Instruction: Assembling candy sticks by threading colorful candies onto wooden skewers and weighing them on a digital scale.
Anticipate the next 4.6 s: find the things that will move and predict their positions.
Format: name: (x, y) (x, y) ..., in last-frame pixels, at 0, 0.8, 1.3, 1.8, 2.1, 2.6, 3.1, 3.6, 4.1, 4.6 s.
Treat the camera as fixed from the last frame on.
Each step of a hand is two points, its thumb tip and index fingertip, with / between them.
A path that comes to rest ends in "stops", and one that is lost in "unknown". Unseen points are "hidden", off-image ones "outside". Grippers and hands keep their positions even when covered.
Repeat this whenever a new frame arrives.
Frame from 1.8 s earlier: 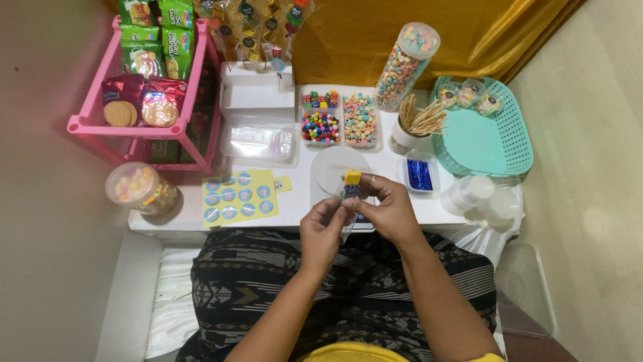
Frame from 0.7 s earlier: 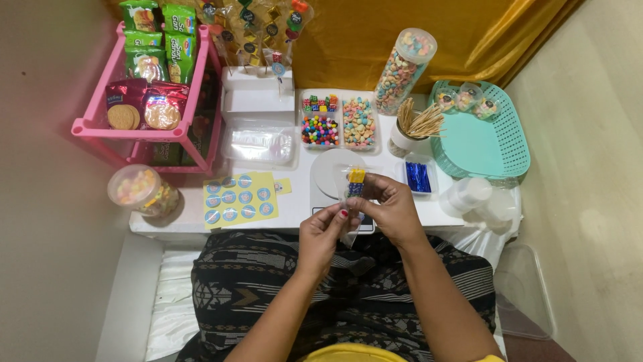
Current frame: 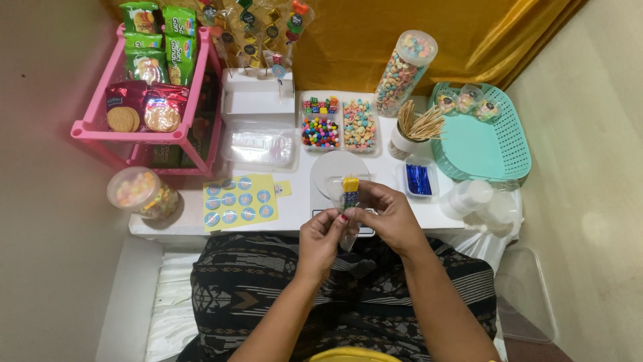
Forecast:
candy skewer in clear wrapper: (350, 200) (350, 201) (354, 205) (356, 207) (359, 217) (350, 210) (357, 213) (352, 212) (358, 223) (351, 211)
left hand: (346, 214)/(352, 215) (344, 215)/(348, 221) (351, 223)/(351, 223) (347, 226)/(351, 225) (353, 233)/(355, 230) (344, 229)/(351, 237) (350, 232)/(353, 242) (342, 232)/(347, 231) (352, 239)/(355, 241) (345, 230)/(351, 232)
right hand: (347, 215)/(352, 187) (348, 224)/(354, 214) (349, 229)/(354, 224) (352, 228)/(355, 223) (354, 238)/(356, 228) (348, 235)/(348, 229) (351, 235)/(355, 229) (340, 240)/(339, 219) (348, 212)/(347, 210) (375, 195)/(375, 190)

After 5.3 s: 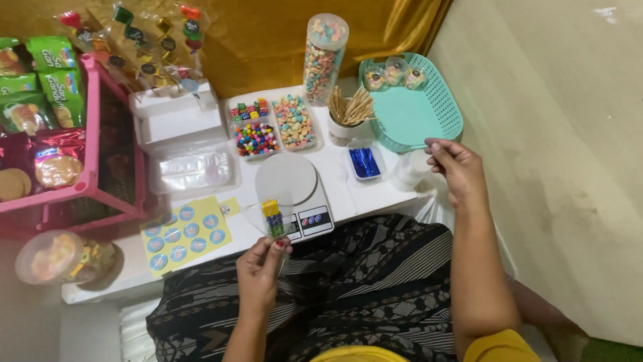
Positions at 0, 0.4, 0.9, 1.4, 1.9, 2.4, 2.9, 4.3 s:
candy skewer in clear wrapper: (274, 221) (280, 221) (275, 224) (284, 225) (283, 224) (288, 223) (287, 225) (281, 225)
blue twist tie: hidden hidden hidden hidden (362, 163) hidden hidden (286, 250)
left hand: (282, 244)/(288, 237) (288, 243)/(293, 238) (284, 247)/(289, 242) (290, 246)/(296, 245) (289, 244)/(294, 246) (289, 245)/(298, 245) (288, 252)/(296, 247) (284, 253)/(277, 245)
right hand: (435, 148)/(430, 142) (375, 169)/(374, 167) (369, 167)/(368, 167) (371, 164)/(369, 164) (364, 163)/(362, 159) (315, 214)/(306, 207) (295, 242)/(285, 244) (298, 250)/(308, 235)

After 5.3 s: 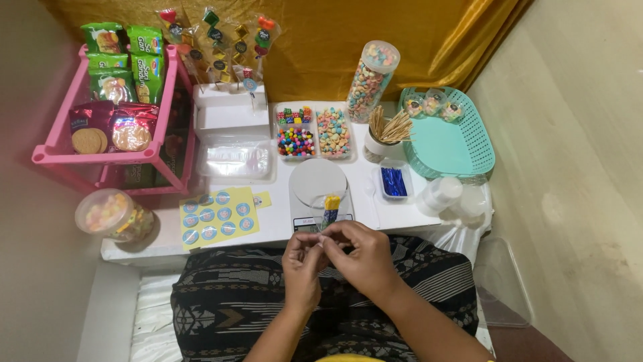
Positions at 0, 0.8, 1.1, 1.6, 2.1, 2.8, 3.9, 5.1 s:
candy skewer in clear wrapper: (330, 216) (329, 216) (334, 214) (325, 216) (312, 219) (323, 231) (332, 234) (316, 229)
right hand: (326, 243)/(324, 233) (330, 239)/(325, 230) (326, 242)/(319, 229) (326, 245)/(321, 236) (326, 248)/(325, 244) (327, 242)/(325, 237) (334, 247)/(334, 218) (349, 219)/(330, 207)

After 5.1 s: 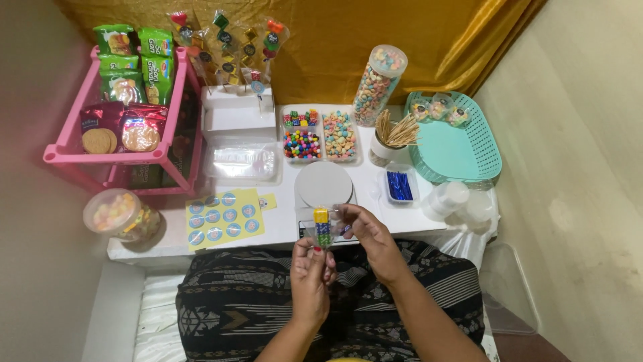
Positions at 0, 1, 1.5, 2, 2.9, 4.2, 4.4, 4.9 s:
candy skewer in clear wrapper: (323, 229) (335, 236) (330, 223) (328, 202) (326, 186) (333, 190) stops
blue twist tie: hidden hidden hidden (329, 216) hidden (333, 199) stops
left hand: (321, 249)/(319, 242) (336, 246)/(328, 224) (335, 228)/(324, 214) (317, 199)/(314, 192) (320, 186)/(324, 173) (304, 206)/(306, 194) (305, 209)/(304, 196) (334, 230)/(333, 209)
right hand: (356, 220)/(337, 207) (339, 247)/(335, 230) (333, 220)/(333, 205) (328, 192)/(331, 190) (329, 186)/(328, 174) (349, 233)/(340, 222) (350, 235)/(341, 227) (350, 204)/(338, 190)

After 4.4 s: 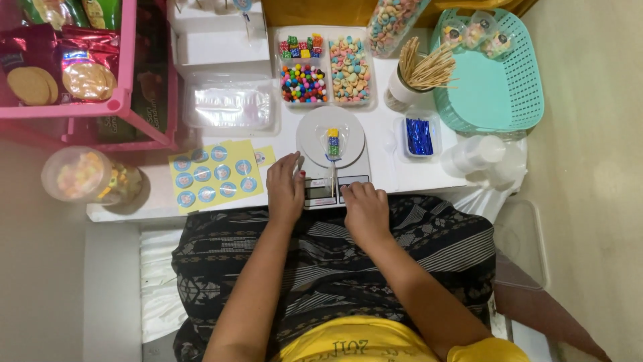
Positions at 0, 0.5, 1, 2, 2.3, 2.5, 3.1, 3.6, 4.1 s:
left hand: (300, 171)/(298, 154) (333, 197)/(332, 172) (340, 197)/(340, 180) (329, 169)/(310, 131) (318, 160)/(304, 132) (318, 159)/(303, 131) (318, 160)/(306, 133) (314, 160)/(317, 136) (315, 161)/(325, 144)
right hand: (351, 200)/(341, 189) (353, 166)/(339, 148) (342, 173)/(329, 140) (347, 186)/(359, 143) (345, 188)/(366, 143) (343, 187)/(364, 141) (345, 187)/(357, 144) (328, 150)/(324, 127) (323, 153)/(325, 127)

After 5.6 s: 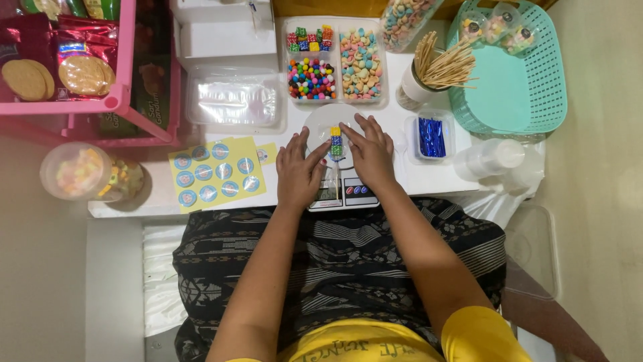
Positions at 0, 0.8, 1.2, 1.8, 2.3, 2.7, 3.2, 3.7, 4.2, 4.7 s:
round blue sticker: (245, 165) (245, 165) (245, 165) (245, 165) (245, 165) (245, 165) (244, 163) (244, 166) (306, 183) (328, 191)
left hand: (322, 160)/(331, 143) (317, 162)/(337, 148) (327, 159)/(346, 150) (328, 159)/(345, 150) (319, 158)/(334, 136) (239, 164)/(230, 156) (250, 172)/(235, 165) (244, 170)/(239, 167) (301, 186)/(300, 179) (319, 191)/(317, 187)
right hand: (351, 143)/(339, 125) (330, 183)/(332, 170) (338, 190)/(338, 184) (338, 189)/(326, 184) (331, 192)/(327, 188) (332, 190)/(326, 187) (331, 195)/(325, 190) (332, 196)/(326, 191) (320, 193)/(314, 182) (327, 198)/(330, 180)

